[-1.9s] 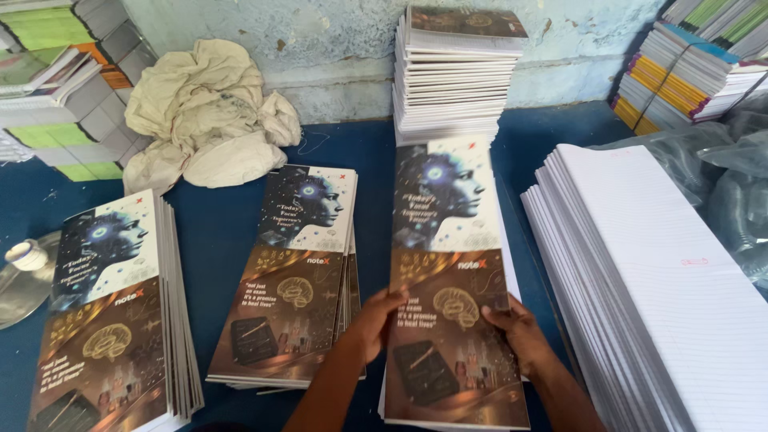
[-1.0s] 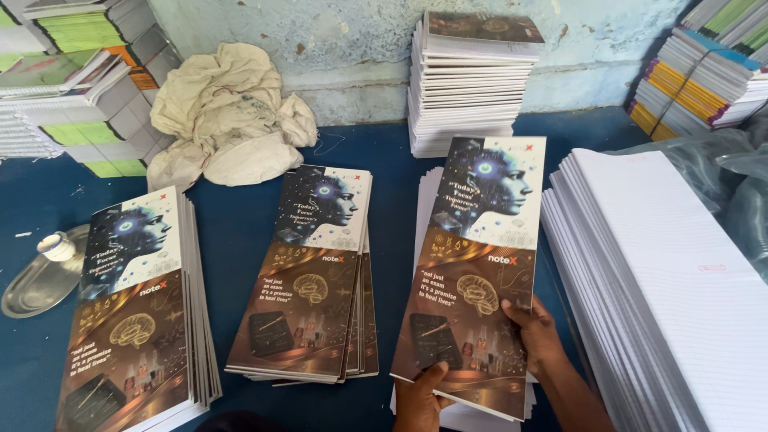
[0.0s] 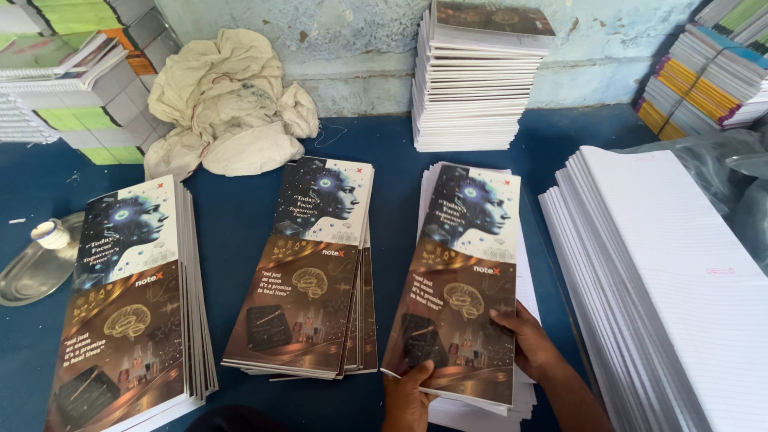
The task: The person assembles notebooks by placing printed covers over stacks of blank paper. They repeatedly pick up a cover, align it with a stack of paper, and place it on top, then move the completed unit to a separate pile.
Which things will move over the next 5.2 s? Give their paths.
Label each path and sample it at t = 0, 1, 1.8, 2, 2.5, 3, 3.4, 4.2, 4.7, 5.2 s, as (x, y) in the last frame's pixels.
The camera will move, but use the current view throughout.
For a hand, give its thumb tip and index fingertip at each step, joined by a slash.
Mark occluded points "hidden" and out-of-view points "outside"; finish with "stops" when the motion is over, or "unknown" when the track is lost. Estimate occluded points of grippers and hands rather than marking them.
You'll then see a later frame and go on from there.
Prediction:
notebook with printed noteX cover: (462, 274) (291, 228) (124, 250) (100, 261) (106, 290) (115, 292) (110, 288) (113, 292) (118, 287) (118, 287)
left hand: (431, 364)/(410, 342) (264, 341)/(253, 323) (111, 374)/(102, 365) (83, 387)/(77, 378) (83, 401)/(74, 392) (93, 395)/(90, 387) (82, 406)/(72, 415) (81, 420)/outside (48, 399)/(11, 420) (220, 305)/(197, 288)
right hand: (491, 311)/(491, 299) (483, 298)/(491, 290) (477, 302)/(484, 295) (475, 305)/(481, 296) (481, 301)/(483, 301) (483, 302)/(485, 301) (483, 302)/(491, 302) (483, 300)/(491, 301) (480, 300)/(489, 300) (477, 306)/(490, 303)

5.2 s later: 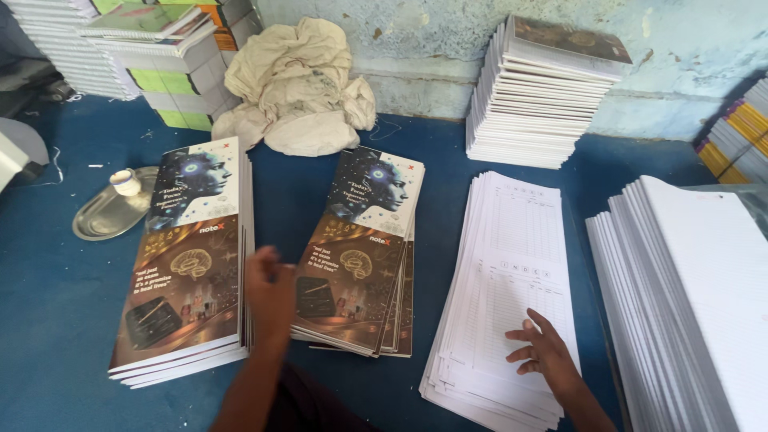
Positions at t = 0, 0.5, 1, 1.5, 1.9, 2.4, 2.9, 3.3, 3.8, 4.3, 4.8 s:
folded white index sheet: (526, 275) (526, 275) (526, 275) (532, 275) (532, 275) (533, 278) (530, 275) (529, 280) (533, 287) (529, 287) (509, 289)
left hand: (289, 268)/(272, 249) (426, 300)/(420, 275) (472, 365)/(472, 336) (473, 386)/(477, 361) (473, 387)/(476, 361) (475, 388)/(477, 361) (474, 387)/(477, 360) (476, 375)/(473, 364) (540, 367)/(530, 339) (512, 346)/(505, 313) (437, 320)/(423, 287)
right hand: (524, 315)/(533, 316) (515, 344)/(526, 321) (511, 357)/(521, 325) (530, 366)/(567, 345) (544, 378)/(581, 380) (558, 383)/(590, 376) (581, 364)/(584, 371) (572, 354)/(579, 368) (548, 351)/(557, 366) (550, 339)/(550, 361) (558, 357)/(568, 378)

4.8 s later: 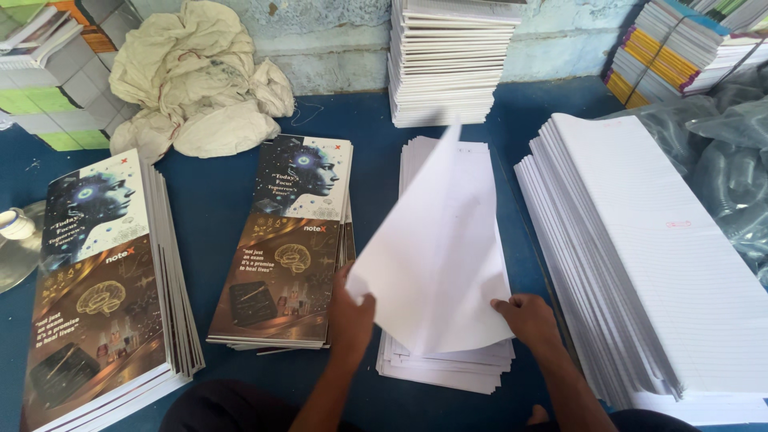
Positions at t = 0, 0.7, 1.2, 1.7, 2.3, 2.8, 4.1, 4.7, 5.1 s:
folded white index sheet: (442, 248) (416, 246) (419, 255) (423, 253) stops
folded bundle of ruled paper: (649, 228) (649, 228) (649, 228) (649, 228) (649, 228) (659, 226) (649, 240) (629, 243) (626, 241)
left hand: (369, 296)/(350, 266) (327, 316)/(319, 313) (337, 332)/(312, 313) (354, 308)/(348, 308) (374, 307)/(358, 278) (387, 312)/(371, 280) (641, 336)/(618, 312) (614, 330)/(596, 310) (594, 328)/(577, 303)
right hand: (493, 302)/(505, 319) (498, 316)/(510, 326) (507, 330)/(519, 333) (516, 294)/(537, 290) (622, 273)/(645, 257) (632, 270)/(647, 261) (643, 264)/(684, 266) (653, 277)/(707, 283) (662, 270)/(674, 285)

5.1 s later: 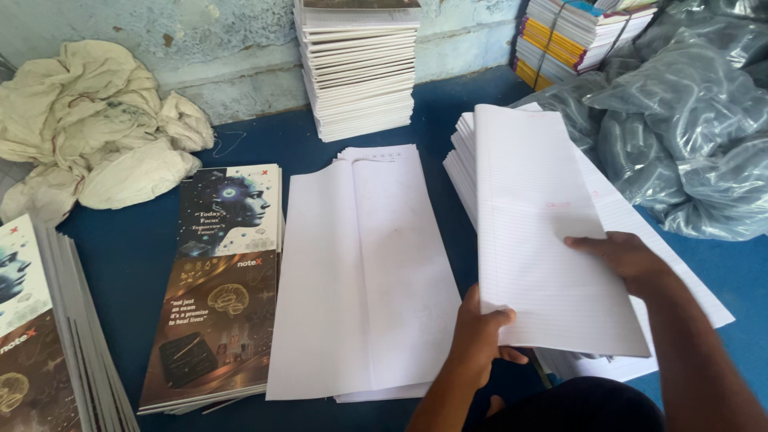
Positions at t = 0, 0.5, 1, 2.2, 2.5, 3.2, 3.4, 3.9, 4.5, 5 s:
folded white index sheet: (362, 270) (362, 270) (362, 270) (340, 275) (335, 273) (340, 269) (362, 259) (383, 259) (375, 261) (373, 256)
folded bundle of ruled paper: (542, 218) (535, 218) (491, 210) (401, 237) (399, 243) (397, 250) (407, 251) (423, 248) hidden hidden
left hand: (511, 311)/(498, 288) (491, 307)/(485, 294) (395, 292)/(397, 288) (282, 322)/(272, 309) (284, 317)/(284, 299) (334, 300)/(338, 276) (358, 297)/(363, 273) (347, 280)/(338, 273) (323, 261)/(318, 264) (320, 252)/(333, 253)
right hand: (569, 242)/(585, 253) (564, 238)/(566, 219) (522, 234)/(523, 209) (427, 263)/(427, 251) (423, 264)/(425, 250) (418, 270)/(419, 258) (418, 273)/(419, 258) (418, 280)/(418, 267) (417, 282)/(411, 266) (411, 278)/(408, 261)

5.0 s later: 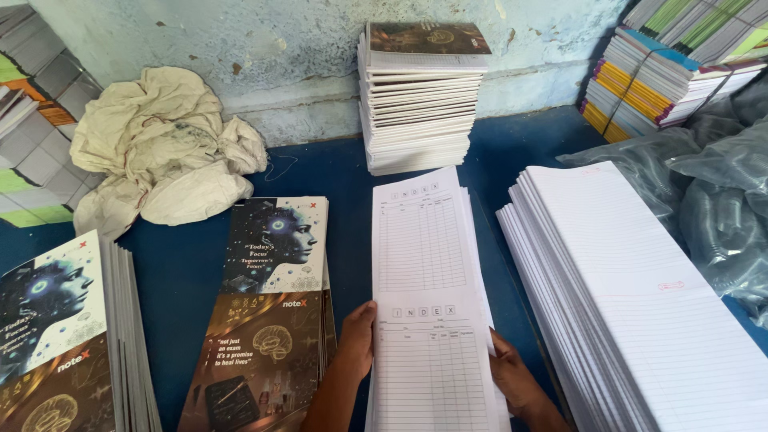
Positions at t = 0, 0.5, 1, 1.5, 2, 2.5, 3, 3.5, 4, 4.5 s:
left hand: (371, 305)/(384, 304) (372, 296)/(379, 300) (368, 293)/(378, 295) (387, 293)/(394, 298) (402, 314)/(407, 320) (394, 288)/(400, 300) (391, 286)/(399, 298) (400, 297)/(400, 298) (406, 314)/(407, 311) (403, 318)/(399, 318)
right hand: (470, 349)/(466, 326) (469, 352)/(466, 326) (469, 349)/(467, 330) (463, 352)/(461, 331) (469, 344)/(464, 329) (479, 337)/(471, 323) (476, 336)/(470, 327) (470, 345)/(463, 331) (483, 331)/(468, 334) (473, 330)/(486, 332)

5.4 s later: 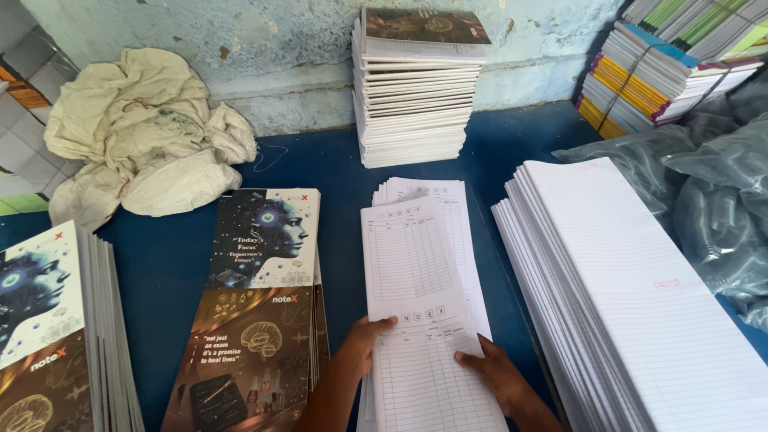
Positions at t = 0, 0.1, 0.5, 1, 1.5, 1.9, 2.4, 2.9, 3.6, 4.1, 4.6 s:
folded white index sheet: (422, 318) (424, 315) (428, 314) (431, 311) (433, 319) (434, 318) (434, 319) (441, 314) (442, 307) stops
left hand: (394, 320)/(393, 320) (389, 322)/(394, 326) (396, 360)/(396, 364) (406, 380)/(398, 371) (406, 382)/(398, 370) (408, 382)/(403, 367) (408, 382)/(404, 371) (393, 367)/(390, 372) (322, 395)/(285, 360) (310, 361)/(298, 340) (321, 399)/(299, 357)
right hand: (454, 354)/(456, 342) (454, 351)/(458, 340) (458, 350)/(459, 336) (461, 348)/(462, 332) (461, 352)/(470, 341) (462, 353)/(469, 340) (462, 351)/(470, 339) (474, 347)/(478, 328) stops

